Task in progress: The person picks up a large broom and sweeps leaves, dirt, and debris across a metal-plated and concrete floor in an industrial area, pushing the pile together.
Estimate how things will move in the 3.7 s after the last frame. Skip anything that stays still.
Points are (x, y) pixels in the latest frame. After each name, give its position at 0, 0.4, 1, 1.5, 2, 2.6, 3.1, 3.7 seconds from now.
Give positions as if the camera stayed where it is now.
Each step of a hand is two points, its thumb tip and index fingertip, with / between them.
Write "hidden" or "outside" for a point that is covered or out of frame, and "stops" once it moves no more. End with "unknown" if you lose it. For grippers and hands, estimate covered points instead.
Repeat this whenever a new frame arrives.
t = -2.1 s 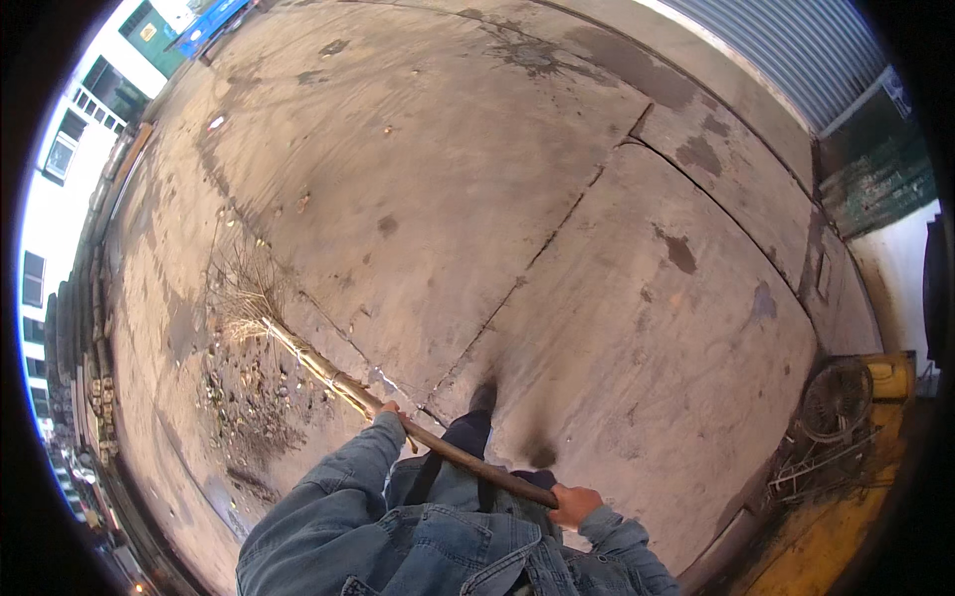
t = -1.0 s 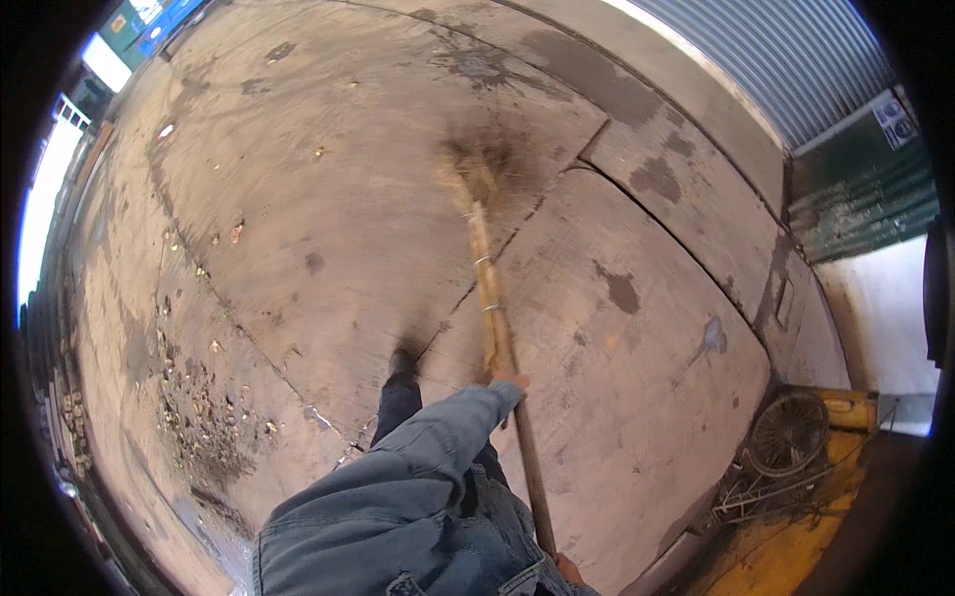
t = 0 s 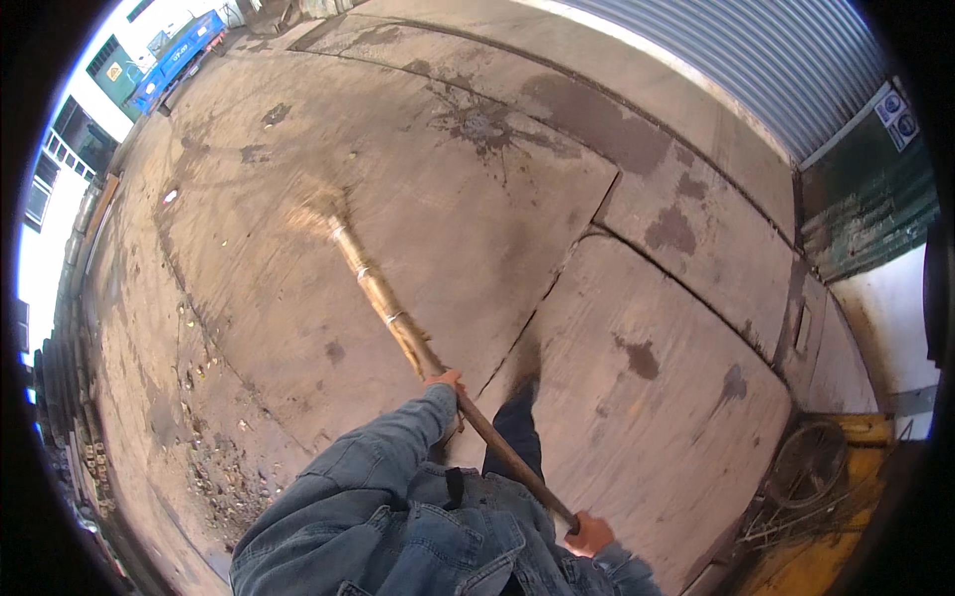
large twig broom with wooden handle: (413, 346) (575, 245) (453, 228) (261, 340) (386, 298) (543, 299) (330, 450) (305, 374)
left hand: (447, 374)/(447, 382) (580, 277)/(577, 285) (486, 260)/(488, 267) (286, 350)/(289, 354) (425, 308)/(429, 316) (588, 353)/(582, 363) (376, 438)/(380, 442) (353, 376)/(358, 382)
right hand: (564, 535)/(573, 522) (593, 480)/(610, 469) (564, 381)/(582, 371) (407, 314)/(410, 307) (598, 394)/(601, 381) (635, 494)/(647, 488) (538, 504)/(539, 491) (538, 494)/(539, 478)

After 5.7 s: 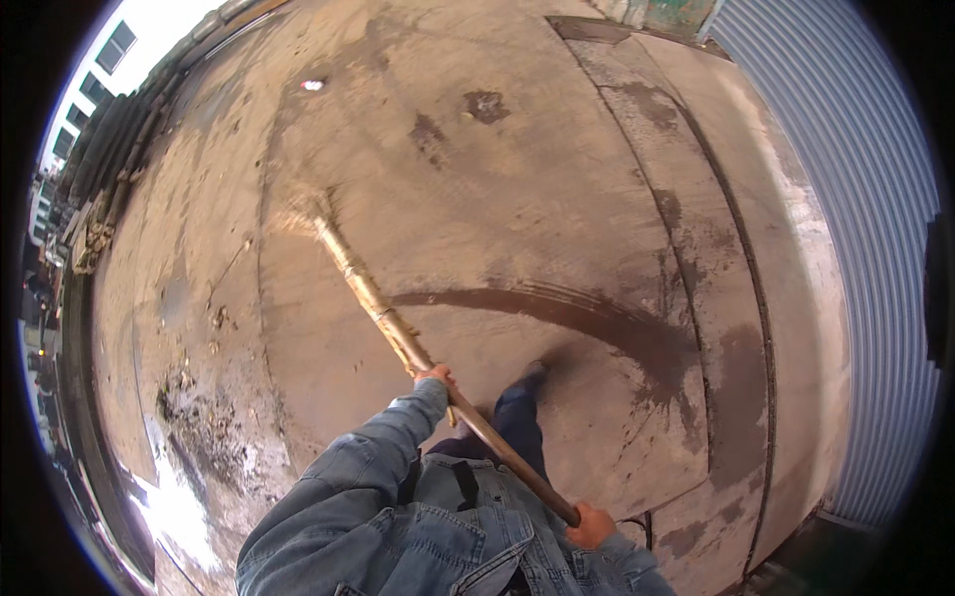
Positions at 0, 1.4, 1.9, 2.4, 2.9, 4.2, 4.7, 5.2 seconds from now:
large twig broom with wooden handle: (409, 350) (284, 264) (365, 195) (550, 126) (421, 143) (522, 33) (450, 54) (315, 63)
small white and red plastic bottle: (312, 85) (312, 85) (312, 85) (312, 85) (312, 85) (312, 85) (312, 85) (232, 47)
left hand: (445, 367)/(444, 372) (311, 283)/(312, 286) (394, 216)/(395, 221) (565, 153)/(562, 161) (452, 173)/(449, 178) (534, 54)/(530, 58) (462, 71)/(459, 79) (328, 84)/(329, 87)
right hand: (564, 527)/(572, 513) (409, 256)/(417, 252) (519, 291)/(528, 284) (541, 268)/(560, 279) (489, 204)/(508, 208) (500, 81)/(519, 90) (475, 64)/(490, 71) (400, 24)/(405, 28)

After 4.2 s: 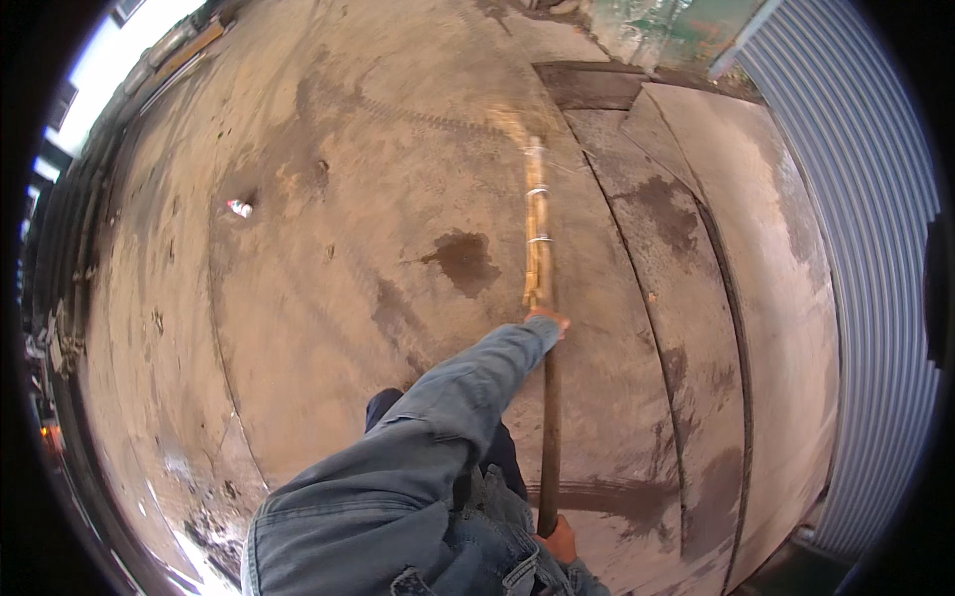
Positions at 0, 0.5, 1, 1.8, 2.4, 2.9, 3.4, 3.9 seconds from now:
large twig broom with wooden handle: (543, 291) (417, 283) (222, 321) (444, 125) (380, 153) (227, 172) (325, 76) (460, 40)
small white and red plastic bottle: (239, 207) (239, 207) (108, 314) hidden hidden hidden hidden hidden
left hand: (559, 321)/(553, 332) (443, 327)/(439, 333) (254, 325)/(257, 329) (461, 157)/(459, 163) (403, 176)/(400, 184) (252, 201)/(253, 204) (345, 95)/(344, 101) (474, 66)/(467, 72)
right hand: (526, 535)/(548, 521) (486, 482)/(504, 466) (325, 329)/(335, 320) (461, 318)/(492, 310) (427, 276)/(451, 281) (308, 120)/(315, 120) (351, 131)/(369, 134) (387, 92)/(408, 105)

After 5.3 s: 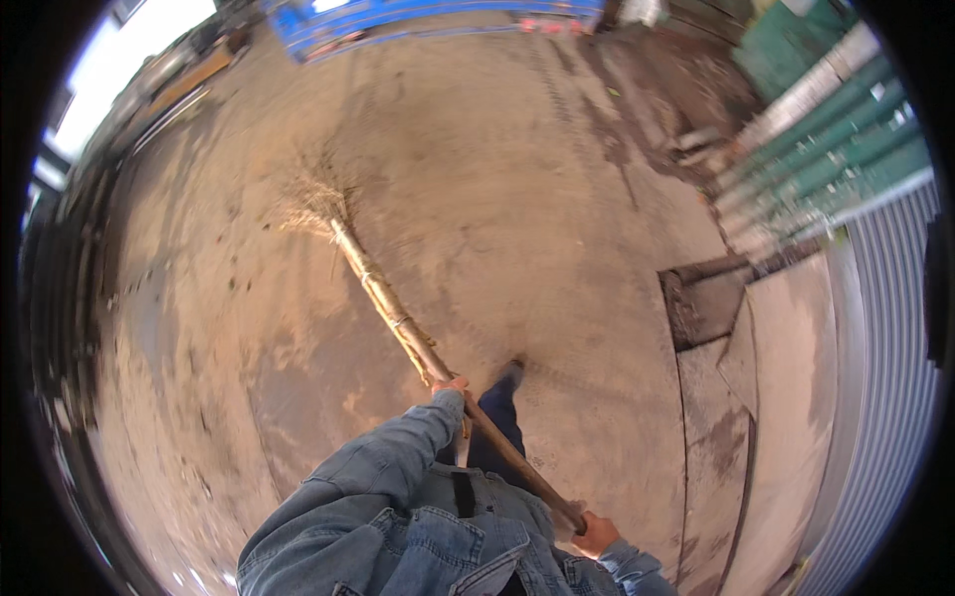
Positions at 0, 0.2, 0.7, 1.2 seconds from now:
large twig broom with wooden handle: (424, 353) (535, 302) (612, 266) (382, 325)
left hand: (461, 380)/(460, 386) (551, 340)/(547, 349) (614, 304)/(600, 307) (411, 354)/(405, 350)
right hand: (571, 538)/(580, 528) (579, 532)/(591, 523) (599, 464)/(604, 463) (529, 454)/(534, 446)

